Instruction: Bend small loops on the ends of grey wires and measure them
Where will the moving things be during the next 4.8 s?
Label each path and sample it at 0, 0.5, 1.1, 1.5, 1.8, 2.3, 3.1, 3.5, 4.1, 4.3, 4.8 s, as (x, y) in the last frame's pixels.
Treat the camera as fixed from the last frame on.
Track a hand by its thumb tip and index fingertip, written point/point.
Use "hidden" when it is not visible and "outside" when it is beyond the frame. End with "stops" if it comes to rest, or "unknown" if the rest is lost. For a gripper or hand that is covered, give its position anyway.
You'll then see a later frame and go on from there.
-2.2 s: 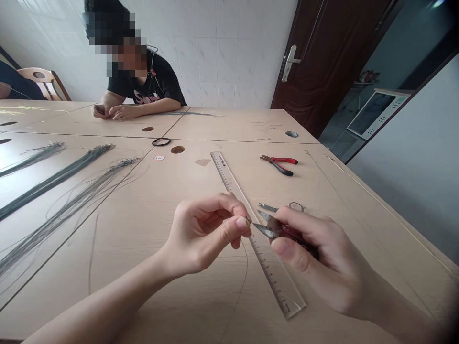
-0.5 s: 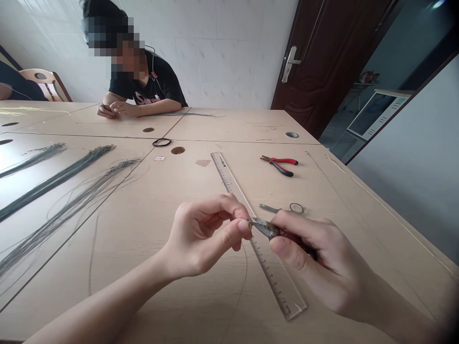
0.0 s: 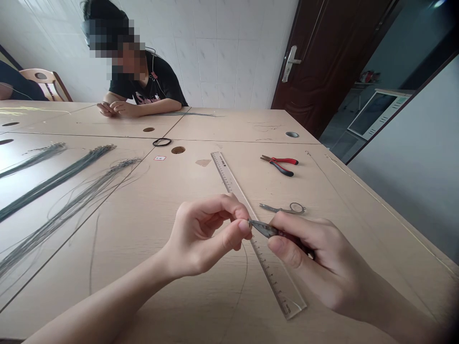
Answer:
pink-handled thread snips: (278, 233) (278, 233) (279, 232) (279, 234) (290, 204) (300, 198) (308, 193) stops
thin grey wire: (246, 272) (247, 273) (246, 272) (246, 273) (246, 272) (254, 265) (249, 268) (250, 270) (246, 270) stops
left hand: (250, 222)/(249, 233) (251, 222)/(248, 234) (250, 223)/(246, 233) (251, 224)/(251, 233) (249, 217)/(246, 228) (258, 219)/(255, 233) (263, 218)/(256, 232) (264, 222)/(257, 233) (263, 223)/(258, 234) (261, 225)/(257, 235) (261, 224)/(254, 234)
right hand: (268, 239)/(294, 263) (268, 240)/(301, 262) (268, 238)/(300, 261) (267, 238)/(297, 260) (280, 208)/(298, 233) unknown

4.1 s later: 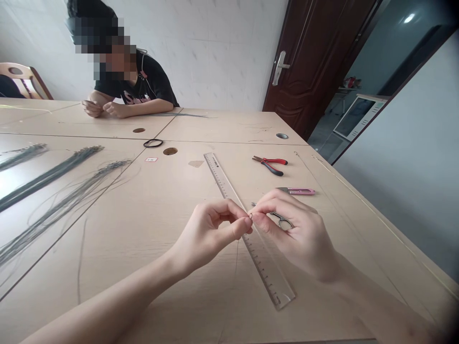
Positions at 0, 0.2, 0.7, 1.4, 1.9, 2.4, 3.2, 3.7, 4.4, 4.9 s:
clear plastic ruler: (249, 233) (249, 233) (249, 233) (249, 233) (249, 233) (246, 229) (306, 230) (443, 231) (330, 217) (328, 213)
thin grey wire: (237, 265) (237, 264) (234, 265) (234, 266) (233, 265) (203, 218) (205, 240) (199, 249) (210, 254) (216, 262)
left hand: (253, 220)/(249, 231) (251, 222)/(248, 231) (251, 221)/(245, 231) (254, 223)/(248, 234) (250, 220)/(245, 230) (205, 175)/(203, 181) (212, 181)/(211, 190) (210, 183)/(208, 194) (231, 202)/(224, 213) (242, 215)/(234, 225)
right hand: (256, 215)/(255, 225) (257, 218)/(258, 227) (259, 219)/(257, 224) (257, 222)/(255, 227) (258, 221)/(253, 220) (244, 237)/(235, 232) unknown

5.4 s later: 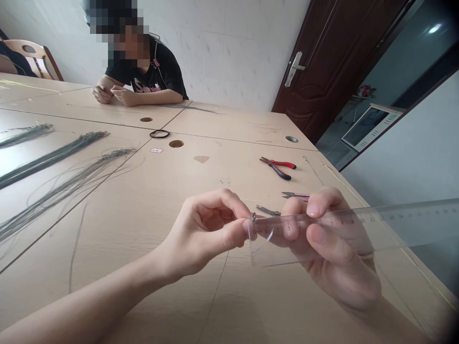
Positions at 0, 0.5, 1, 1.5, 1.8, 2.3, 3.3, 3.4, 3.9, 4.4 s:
right hand: (311, 224)/(320, 223) (312, 225)/(324, 224) (314, 225)/(326, 224) (315, 228)/(325, 223) (311, 228)/(319, 220) (315, 231)/(320, 221) stops

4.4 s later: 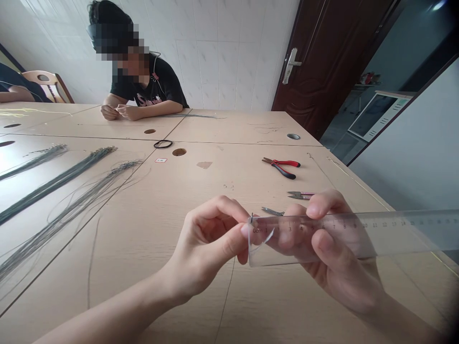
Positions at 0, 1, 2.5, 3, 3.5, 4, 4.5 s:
clear plastic ruler: (362, 236) (361, 235) (362, 210) (258, 231) (253, 236) stops
thin grey wire: (232, 275) (231, 276) (227, 264) (219, 253) (225, 277) (235, 287) (227, 300)
left hand: (251, 227)/(249, 238) (252, 225)/(249, 236) (242, 204)/(237, 217) (234, 193)/(230, 204) (256, 222)/(253, 231) (265, 230)/(264, 241) (262, 244)/(266, 257)
right hand: (320, 234)/(322, 225) (319, 237)/(320, 223) (314, 198)/(304, 214) (254, 240)/(266, 262) (269, 211)/(270, 228) (274, 232)/(274, 241) (276, 233)/(274, 246)

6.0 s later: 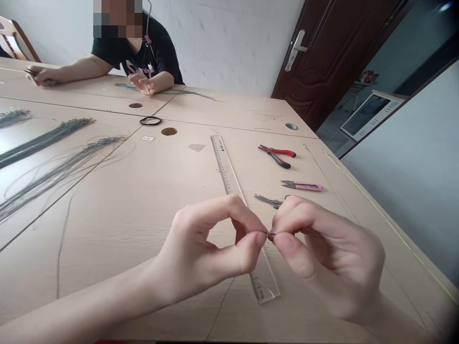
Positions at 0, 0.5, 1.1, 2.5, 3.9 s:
thin grey wire: (231, 285) (235, 288) (236, 291) (236, 293) (233, 276)
left hand: (257, 238)/(259, 249) (262, 242)/(267, 253) (261, 245)/(267, 256) (257, 246)/(260, 257) (244, 225)/(249, 238)
right hand: (275, 237)/(284, 256) (275, 241)/(285, 258) (274, 242)/(285, 259) (271, 243)/(284, 260) (265, 226)/(267, 236)

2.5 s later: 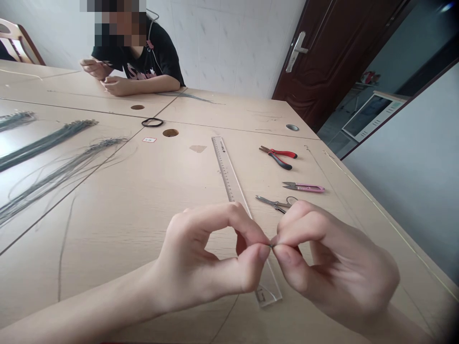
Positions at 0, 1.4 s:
thin grey wire: (237, 297) (235, 280)
left hand: (259, 249)/(262, 261) (246, 228)/(250, 241)
right hand: (273, 246)/(286, 264) (266, 229)/(269, 239)

